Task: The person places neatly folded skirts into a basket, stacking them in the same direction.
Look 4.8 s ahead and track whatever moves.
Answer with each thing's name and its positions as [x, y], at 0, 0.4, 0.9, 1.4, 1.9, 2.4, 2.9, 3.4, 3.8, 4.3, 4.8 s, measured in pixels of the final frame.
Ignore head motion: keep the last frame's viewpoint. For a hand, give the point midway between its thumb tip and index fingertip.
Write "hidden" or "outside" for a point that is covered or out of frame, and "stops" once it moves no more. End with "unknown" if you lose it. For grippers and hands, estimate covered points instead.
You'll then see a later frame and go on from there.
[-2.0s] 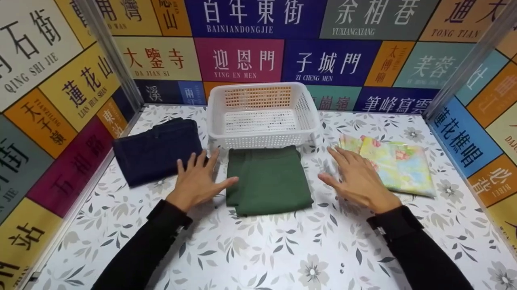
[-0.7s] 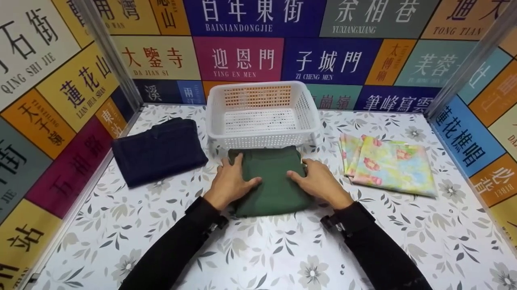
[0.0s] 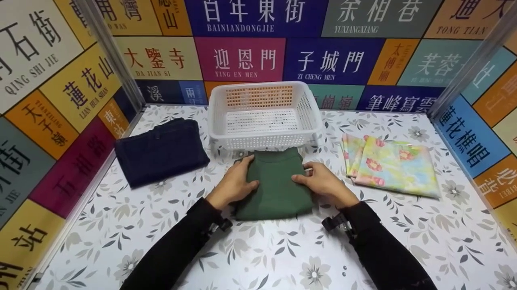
folded dark green skirt: [273, 184] [274, 185] [277, 184] [280, 180] [285, 172] [286, 163] [283, 147] [281, 128] [279, 117] [278, 110] [272, 107]
left hand: [260, 164] [261, 165] [264, 163] [267, 160] [269, 152] [270, 143] [267, 127] [262, 112] [264, 99] [263, 94] [257, 90]
right hand: [302, 168] [300, 168] [302, 165] [305, 161] [311, 153] [312, 144] [310, 128] [307, 109] [309, 102] [308, 98] [300, 96]

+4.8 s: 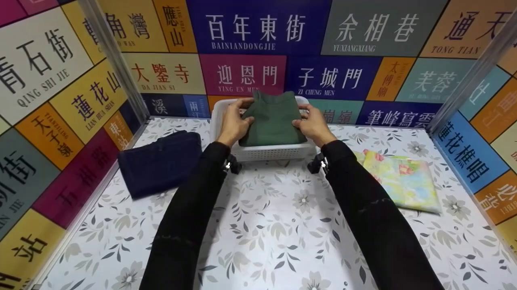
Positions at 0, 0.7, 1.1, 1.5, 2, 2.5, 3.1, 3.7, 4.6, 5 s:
folded dark green skirt: [273, 121] [271, 131] stops
folded pastel floral skirt: [397, 180] [397, 180] [397, 180] [397, 180] [391, 181] [387, 181] [376, 184] [350, 189] [316, 193] [307, 193]
left hand: [258, 105] [257, 120] [267, 132] [288, 149] [324, 172] [351, 191] [342, 198] [319, 204] [284, 208] [276, 208]
right hand: [300, 110] [311, 119] [333, 132] [356, 152] [366, 171] [367, 174] [358, 179] [354, 175] [350, 178] [340, 178]

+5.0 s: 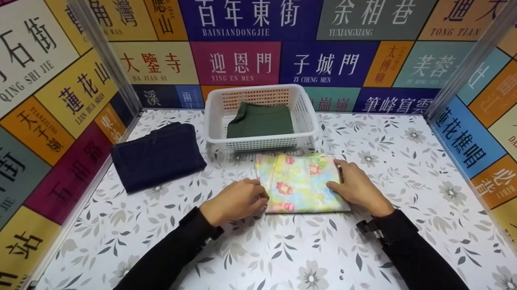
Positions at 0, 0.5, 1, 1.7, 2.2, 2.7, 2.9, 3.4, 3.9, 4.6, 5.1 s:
left hand: [272, 198] [273, 181] [266, 174] [272, 174] [278, 175] [275, 169] [272, 167] [274, 165] [279, 174] [280, 170] [280, 166]
right hand: [336, 167] [339, 166] [341, 167] [339, 170] [339, 169] [337, 169] [336, 169] [333, 168] [333, 166] [335, 161] [339, 156]

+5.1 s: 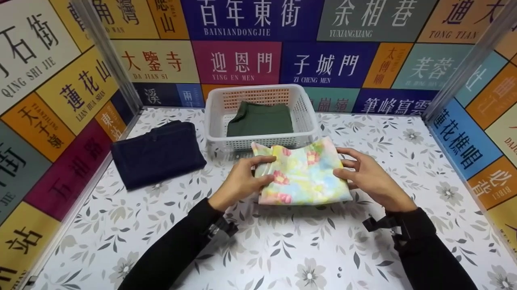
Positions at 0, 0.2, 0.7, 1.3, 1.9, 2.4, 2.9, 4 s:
folded pastel floral skirt: [301, 173] [302, 171] [302, 166] [296, 156] [286, 137] [279, 126] [274, 120] [266, 117]
left hand: [280, 164] [279, 162] [279, 156] [272, 144] [263, 125] [258, 114] [255, 110] [250, 107]
right hand: [338, 156] [339, 154] [341, 149] [336, 140] [323, 119] [317, 112] [313, 105] [297, 106]

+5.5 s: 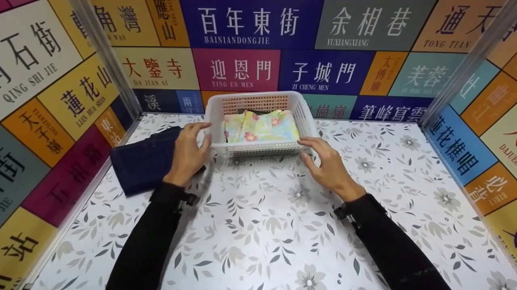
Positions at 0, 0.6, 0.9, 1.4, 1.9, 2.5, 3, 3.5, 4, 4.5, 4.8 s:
folded navy denim skirt: [151, 160] [151, 160] [157, 158] [159, 161] [165, 170] [173, 180] [182, 191] [202, 197] [234, 194] [265, 191] [270, 191]
left hand: [215, 125] [176, 143] [173, 153] [175, 158] [181, 167] [189, 179] [198, 190] [217, 198] [246, 196] [272, 193] [269, 190]
right hand: [306, 144] [299, 161] [290, 164] [274, 166] [258, 170] [225, 183] [213, 197] [234, 204] [266, 200] [298, 195] [304, 191]

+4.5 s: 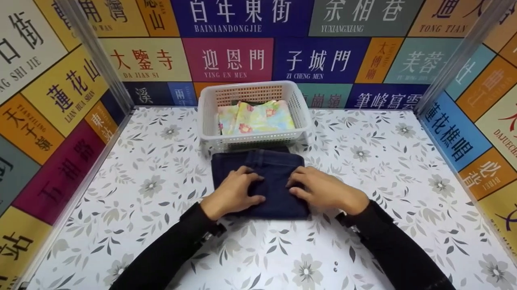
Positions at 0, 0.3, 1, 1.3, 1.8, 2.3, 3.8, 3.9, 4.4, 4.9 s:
folded navy denim skirt: [260, 183] [265, 183] [265, 183] [265, 183] [265, 184] [265, 185] [272, 182] [272, 180] [275, 174] [277, 161]
left hand: [268, 185] [265, 182] [253, 175] [242, 174] [247, 183] [243, 187] [256, 169] [256, 169] [257, 163] [256, 151]
right hand: [294, 186] [300, 181] [309, 164] [306, 168] [300, 165] [298, 168] [305, 162] [306, 161] [312, 154] [314, 142]

